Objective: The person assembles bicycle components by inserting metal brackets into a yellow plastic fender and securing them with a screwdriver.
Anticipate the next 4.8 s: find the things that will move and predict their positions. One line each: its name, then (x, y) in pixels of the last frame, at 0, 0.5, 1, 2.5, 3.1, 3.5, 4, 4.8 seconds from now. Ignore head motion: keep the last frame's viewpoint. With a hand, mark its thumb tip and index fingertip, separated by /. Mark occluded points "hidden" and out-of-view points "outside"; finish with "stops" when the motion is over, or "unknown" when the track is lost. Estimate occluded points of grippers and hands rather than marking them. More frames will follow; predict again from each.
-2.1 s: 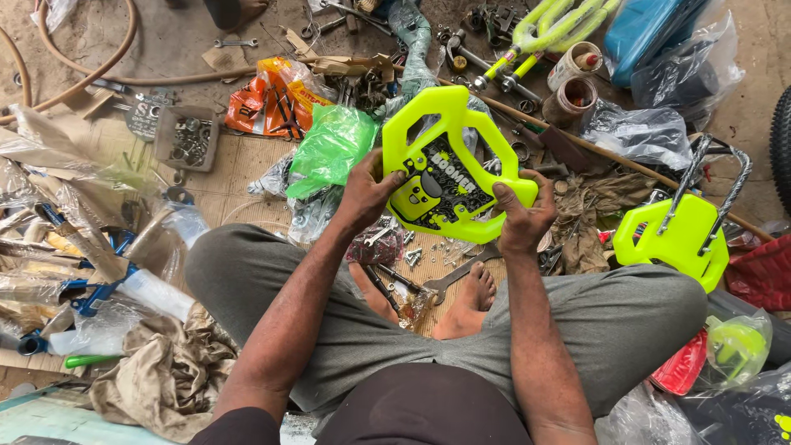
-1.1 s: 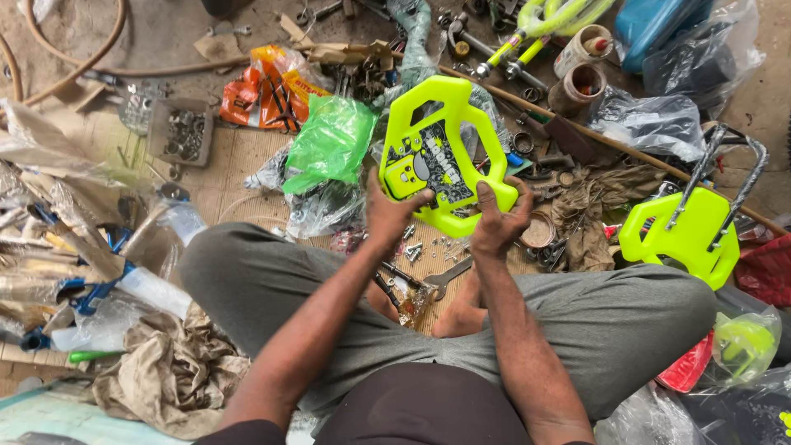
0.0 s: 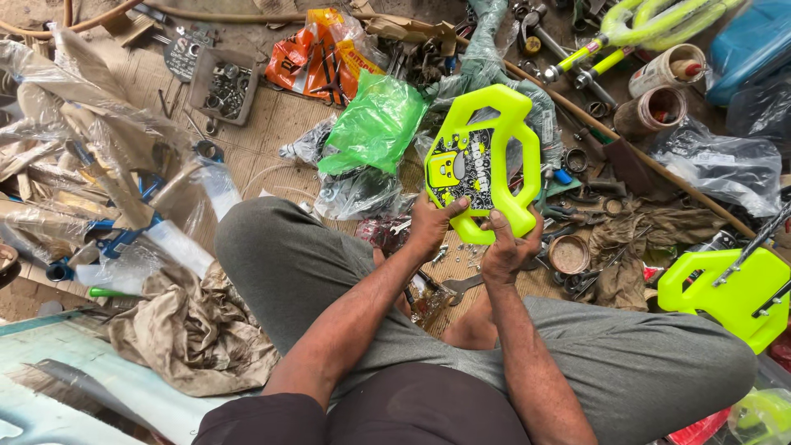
neon yellow plastic fender with cartoon sticker: (482, 167) (467, 220) (467, 225) (484, 236) stops
black U-shaped metal bracket: hidden hidden (363, 118) (483, 176) (474, 161) (486, 169) (474, 168) (480, 177)
green plastic bag: (373, 126) (377, 121) (370, 94) (360, 67) stops
left hand: (467, 199)/(453, 185) (378, 161)/(359, 158) (355, 139)/(343, 144) (455, 174)/(449, 171) (440, 163)/(436, 162) (450, 171)/(442, 166) (441, 166)/(437, 164) (444, 176)/(442, 175)
right hand: (498, 213)/(521, 200) (507, 234)/(519, 225) (508, 206)/(520, 198) (555, 187)/(518, 184) (510, 199)/(510, 191) (479, 213)/(481, 207) (434, 289)/(429, 277) (623, 303)/(614, 269)

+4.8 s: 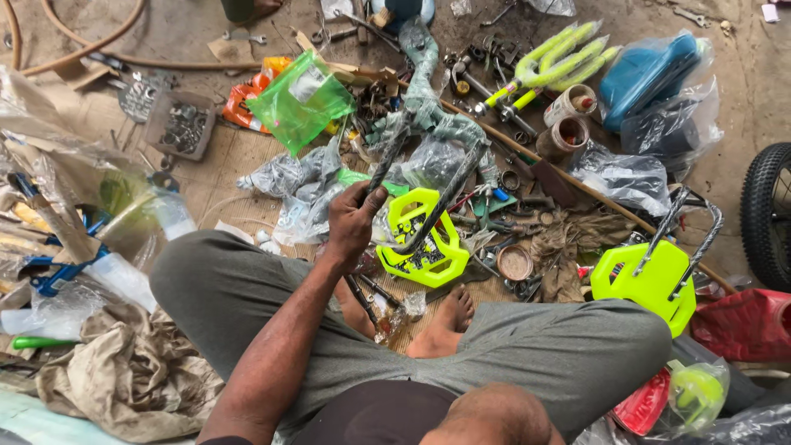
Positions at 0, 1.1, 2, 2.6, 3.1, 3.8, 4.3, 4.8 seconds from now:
black U-shaped metal bracket: (417, 189) (391, 251) (446, 280) (446, 282) (460, 293) (463, 314) (434, 260) (433, 240)
left hand: (384, 191)/(384, 191) (420, 213)/(423, 236) (456, 255)/(434, 266) (459, 260)/(440, 272) (466, 273)/(449, 274) (474, 286)/(460, 280) (429, 244)/(414, 252) (415, 224)/(402, 207)
right hand: (539, 273)/(527, 246) (454, 183)/(432, 170) (502, 251)/(501, 248) (519, 283)/(509, 273) (504, 186)/(504, 185) (485, 266)/(496, 259) (615, 219)/(607, 206) (516, 240)/(503, 236)

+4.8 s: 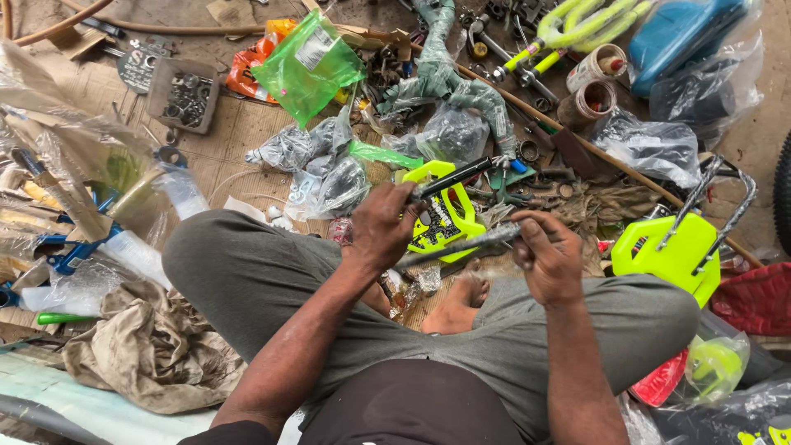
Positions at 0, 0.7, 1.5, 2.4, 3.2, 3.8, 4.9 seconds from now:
black U-shaped metal bracket: (442, 220) (453, 219) (441, 214) (280, 215) (304, 219) (297, 223) (286, 210)
left hand: (425, 203)/(411, 185) (429, 201)/(445, 218) (438, 221)/(445, 210) (308, 251)/(314, 225) (326, 253)/(334, 223) (326, 246)/(330, 223) (328, 244)/(326, 221)
right hand: (530, 222)/(517, 218) (566, 195)/(570, 191) (501, 166)/(500, 161) (402, 219)/(397, 193) (403, 216)/(408, 210) (369, 307)/(370, 310) (388, 224)/(380, 220)

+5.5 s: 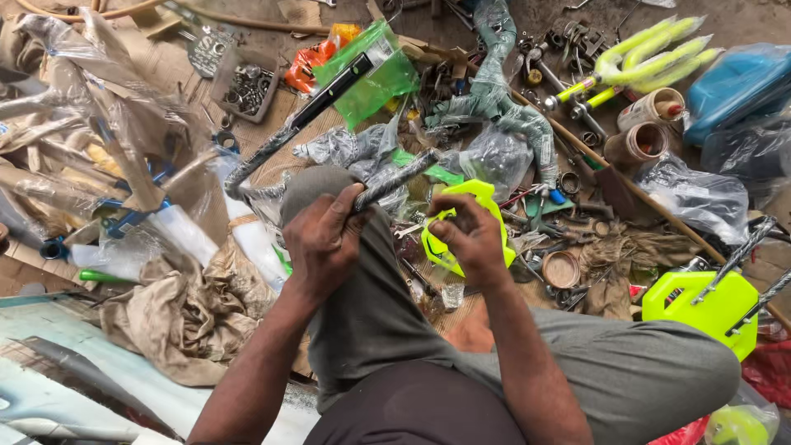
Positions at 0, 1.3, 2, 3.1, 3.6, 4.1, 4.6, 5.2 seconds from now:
neon yellow plastic fender with cartoon sticker: (466, 226) (466, 226) (466, 226) (466, 226) (474, 224) (471, 227) (502, 226) (601, 239)
black U-shaped metal bracket: (328, 155) (374, 175) (386, 191) (393, 201) (353, 65) (433, 114) (460, 113) (507, 150)
left hand: (370, 213)/(360, 187) (404, 229)/(408, 196) (403, 245)/(410, 221) (397, 247)/(408, 225) (373, 114)/(366, 86) (425, 131)/(432, 138) (448, 142)/(447, 150) (489, 183)/(495, 163)
right hand: (433, 226)/(433, 208) (363, 271)/(354, 251) (479, 239)/(470, 232) (493, 205)/(491, 190) (501, 242)/(509, 224) (487, 231)/(500, 210) (532, 226)/(525, 213) (632, 214)/(646, 213)

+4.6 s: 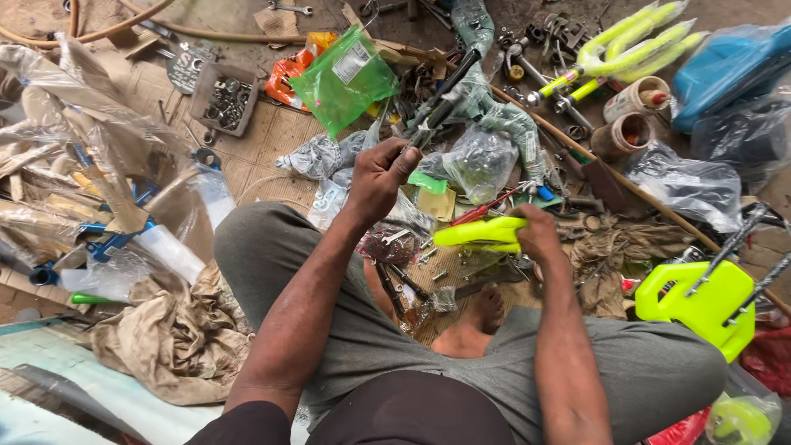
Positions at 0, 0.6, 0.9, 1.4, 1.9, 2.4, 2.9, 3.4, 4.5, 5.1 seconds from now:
neon yellow plastic fender with cartoon sticker: (482, 234) (548, 269) (546, 286) (540, 304) hidden hidden hidden hidden (351, 316) (176, 347)
black U-shaped metal bracket: (426, 124) (477, 158) (475, 185) (488, 201) (443, 255) (417, 294) (443, 297) (459, 179) (382, 286) (421, 270)
left hand: (416, 155)/(418, 162) (461, 193)/(467, 172) (464, 226)/(482, 191) (488, 261)/(494, 202) (467, 223)/(467, 196) (386, 212)/(398, 222) (396, 237)/(335, 190) (396, 193)/(418, 195) (357, 241)/(368, 226) (330, 235)/(329, 214)
right hand: (520, 226)/(512, 214) (608, 215)/(621, 213) (619, 215)/(646, 209) (629, 199)/(658, 192) (705, 181)/(790, 131) (561, 227)/(511, 186) (473, 234)/(496, 203) (418, 228)/(447, 196) (428, 303)/(444, 285) (470, 284)/(478, 248)

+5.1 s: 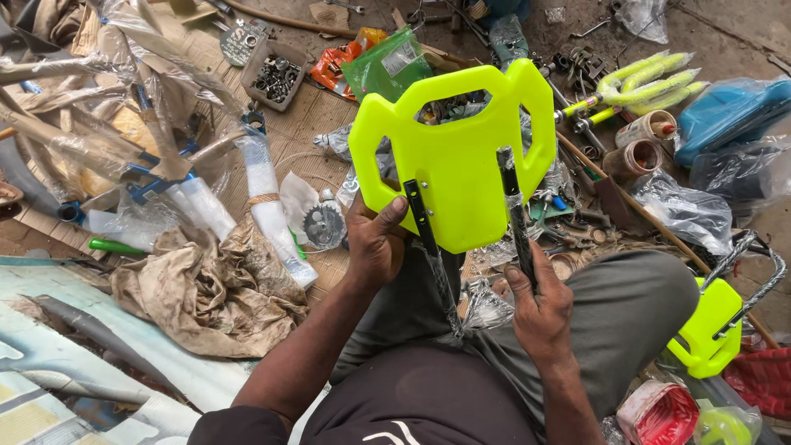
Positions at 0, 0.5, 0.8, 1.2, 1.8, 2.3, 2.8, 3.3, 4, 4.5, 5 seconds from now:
neon yellow plastic fender with cartoon sticker: (452, 155) (447, 149) (443, 149) (438, 147) (471, 155) (544, 125) (536, 106) (481, 110) (499, 133) (512, 122) (516, 128)
black U-shaped metal bracket: (472, 247) (477, 241) (475, 237) (470, 234) (483, 240) (517, 225) (521, 200) (485, 162) (493, 179) (488, 190) (490, 202)
left hand: (400, 201)/(398, 184) (399, 204)/(393, 185) (428, 219)/(409, 173) (440, 220)/(420, 179) (448, 232)/(437, 186) (508, 181)/(504, 152) (527, 172)/(502, 144) (485, 133)/(462, 108) (492, 163)/(481, 138) (493, 168)/(482, 145) (495, 176)/(485, 156)
right hand: (511, 269)/(521, 238) (513, 264)/(518, 234) (507, 257)/(519, 228) (507, 251)/(518, 226) (534, 228)/(531, 194) (576, 214)/(534, 218) (571, 186)/(536, 189) (517, 215)/(507, 219) (470, 289)/(474, 287) (462, 296)/(461, 291) (471, 276)/(473, 279)

